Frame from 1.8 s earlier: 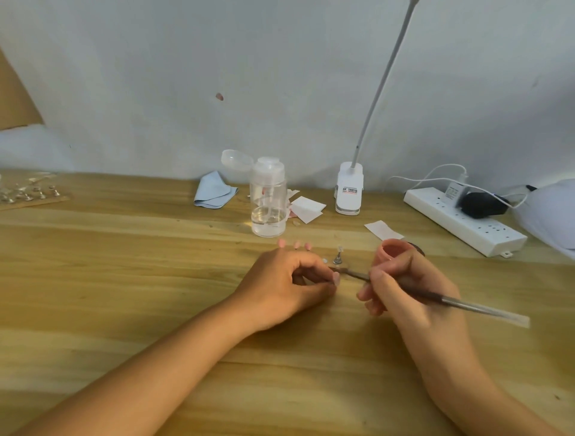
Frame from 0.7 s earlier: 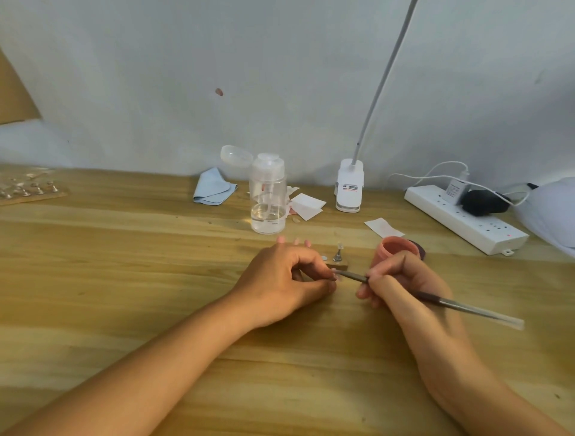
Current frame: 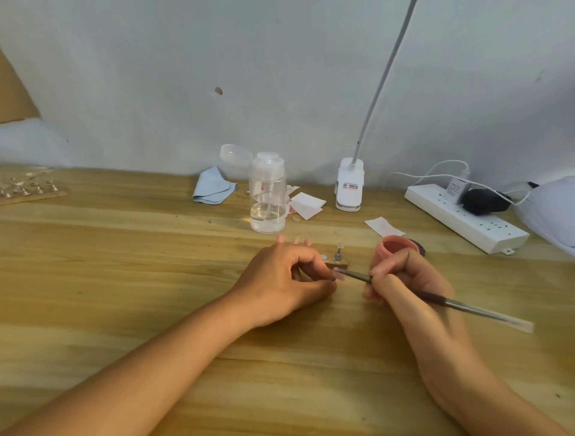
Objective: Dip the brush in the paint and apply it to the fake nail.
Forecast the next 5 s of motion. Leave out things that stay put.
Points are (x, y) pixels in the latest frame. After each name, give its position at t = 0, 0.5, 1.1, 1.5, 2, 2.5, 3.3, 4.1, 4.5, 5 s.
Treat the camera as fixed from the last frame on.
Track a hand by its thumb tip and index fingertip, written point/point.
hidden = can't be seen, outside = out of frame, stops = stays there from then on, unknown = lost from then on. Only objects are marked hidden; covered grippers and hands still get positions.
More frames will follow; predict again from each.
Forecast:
nail art brush: (433, 298) (441, 296) (432, 294) (453, 304) (401, 300) (415, 298) (392, 298) (362, 292) (362, 290) (367, 284)
wooden nail holder strip: (332, 264) (332, 264) (332, 264) (332, 264) hidden hidden (313, 274) (318, 280) stops
fake nail on metal stand: (337, 275) (331, 277) (332, 276) (335, 264) (345, 267) (365, 267) (355, 276) (345, 277) stops
fake nail on metal stand: (339, 253) (339, 253) (339, 253) (339, 253) (339, 253) (339, 253) hidden hidden hidden (362, 275)
left hand: (334, 281)/(334, 279) (332, 281)/(331, 279) (335, 283)/(336, 280) (339, 278)/(342, 270) (345, 278)/(359, 267) (355, 274)/(365, 247) (293, 277)/(302, 262) (304, 291)/(310, 270) (304, 290)/(310, 270) (303, 286)/(305, 271)
right hand: (375, 280)/(375, 284) (373, 276)/(386, 293) (371, 269)/(382, 286) (400, 245)/(380, 243) (349, 286)/(375, 259) (356, 279)/(391, 260) (352, 286)/(372, 264) (356, 280)/(355, 275) (353, 278)/(356, 272) (362, 292)/(359, 264)

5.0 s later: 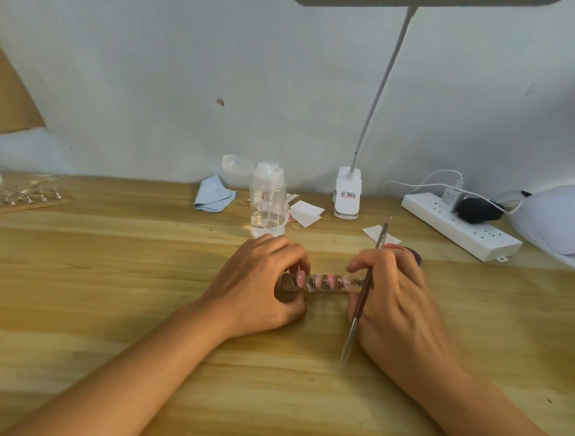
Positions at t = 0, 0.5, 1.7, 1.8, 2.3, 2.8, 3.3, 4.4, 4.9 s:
nail art brush: (365, 291) (400, 326) (372, 311) (371, 311) (381, 309) (482, 250) (469, 248) (468, 261) (483, 267)
wooden nail holder strip: (319, 285) (316, 281) (303, 271) (298, 262) (300, 256) stops
fake nail on metal stand: (343, 282) (341, 278) (317, 261) (311, 251) (311, 247) stops
fake nail on metal stand: (360, 282) hidden (344, 277) (344, 279) (352, 284) (337, 279) (333, 283) (326, 272) (332, 272)
left hand: (303, 293)/(304, 278) (298, 288)/(302, 274) (282, 275)/(281, 259) (279, 262)/(278, 233) (348, 296)/(352, 285) (340, 286)/(341, 286) (331, 288)/(337, 287) (331, 284)/(330, 284) (325, 280)/(334, 280)
right hand: (360, 299)/(356, 272) (360, 279)/(355, 261) (351, 280)/(352, 272) (349, 281)/(350, 271) (351, 286)/(361, 261) (444, 233)/(439, 243) (430, 234)/(427, 244) (423, 249)/(427, 253) (435, 238)/(428, 241)

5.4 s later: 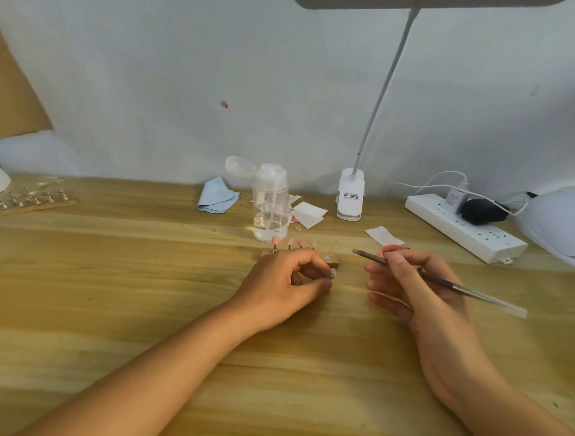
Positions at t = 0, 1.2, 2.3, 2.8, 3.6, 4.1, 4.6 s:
nail art brush: (438, 281) (429, 284) (422, 282) (426, 285) (427, 296) (432, 296) (432, 294)
right hand: (392, 258)/(385, 258) (371, 267)/(378, 280) (375, 266)/(381, 281) (368, 273)/(377, 282) (364, 285)/(374, 288) (366, 283)/(378, 290) (369, 280)/(379, 288)

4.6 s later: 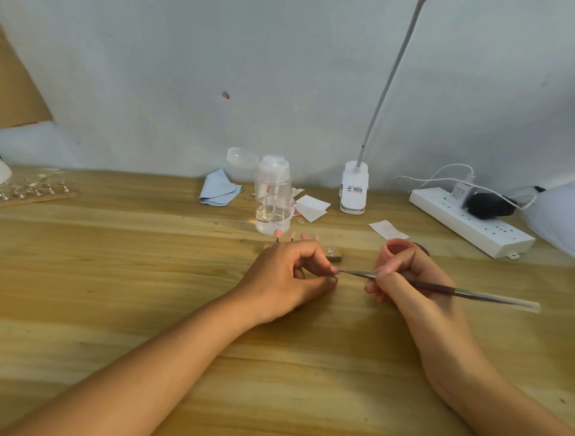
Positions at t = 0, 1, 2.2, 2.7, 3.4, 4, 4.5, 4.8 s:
nail art brush: (438, 289) (438, 283) (439, 292) (435, 293) (443, 292) (442, 292) (446, 292) (457, 291)

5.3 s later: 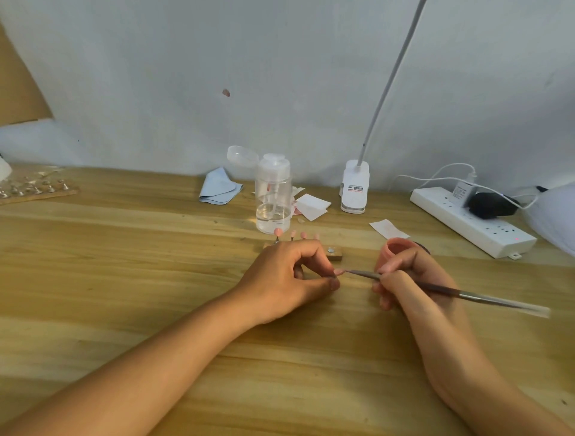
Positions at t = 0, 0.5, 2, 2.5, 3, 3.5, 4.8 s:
nail art brush: (447, 291) (443, 292) (439, 295) (464, 290) (443, 290) stops
left hand: (338, 284)/(329, 278) (339, 285)/(333, 281) (337, 279)/(337, 280) (338, 277)/(339, 276) (335, 277)/(339, 271) stops
right hand: (379, 274)/(384, 281) (376, 276)/(383, 279) (372, 282)/(380, 281) (391, 271)/(398, 276) (377, 274)/(381, 280) stops

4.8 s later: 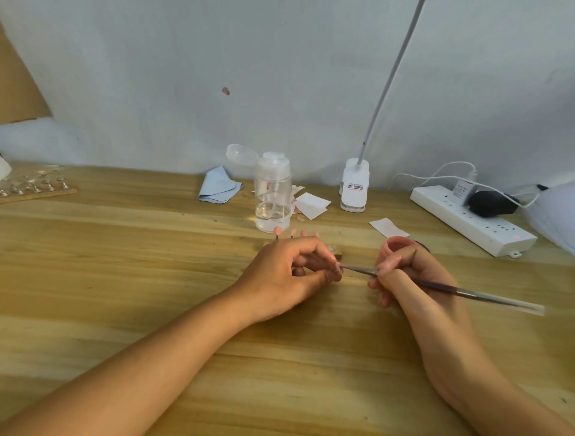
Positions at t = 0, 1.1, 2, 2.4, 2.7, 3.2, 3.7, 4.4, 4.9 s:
nail art brush: (442, 288) (494, 249) (436, 262) (437, 262) (442, 262) (440, 262) (412, 283) (426, 286) (395, 232)
wooden nail holder strip: (337, 255) (337, 255) (337, 255) (337, 255) (337, 255) (337, 255) (337, 255) (337, 255) (299, 246)
fake nail on metal stand: (338, 268) (336, 271) (337, 267) (337, 267) (337, 267) (338, 266) (344, 264) (355, 280) (343, 240)
left hand: (334, 275)/(338, 269) (336, 272)/(337, 270) (337, 272)/(334, 269) (338, 272)/(335, 268) (339, 272)/(336, 268) (337, 271)/(337, 266) (338, 269)/(342, 265) (346, 284)/(343, 266) (280, 260)/(279, 239)
right hand: (374, 271)/(383, 278) (450, 243)/(429, 243) (401, 252)/(402, 264) (400, 252)/(400, 262) (404, 249)/(405, 263) (402, 253)/(401, 265) (372, 274)/(371, 256) (349, 293)/(374, 266) (340, 248)/(359, 221)

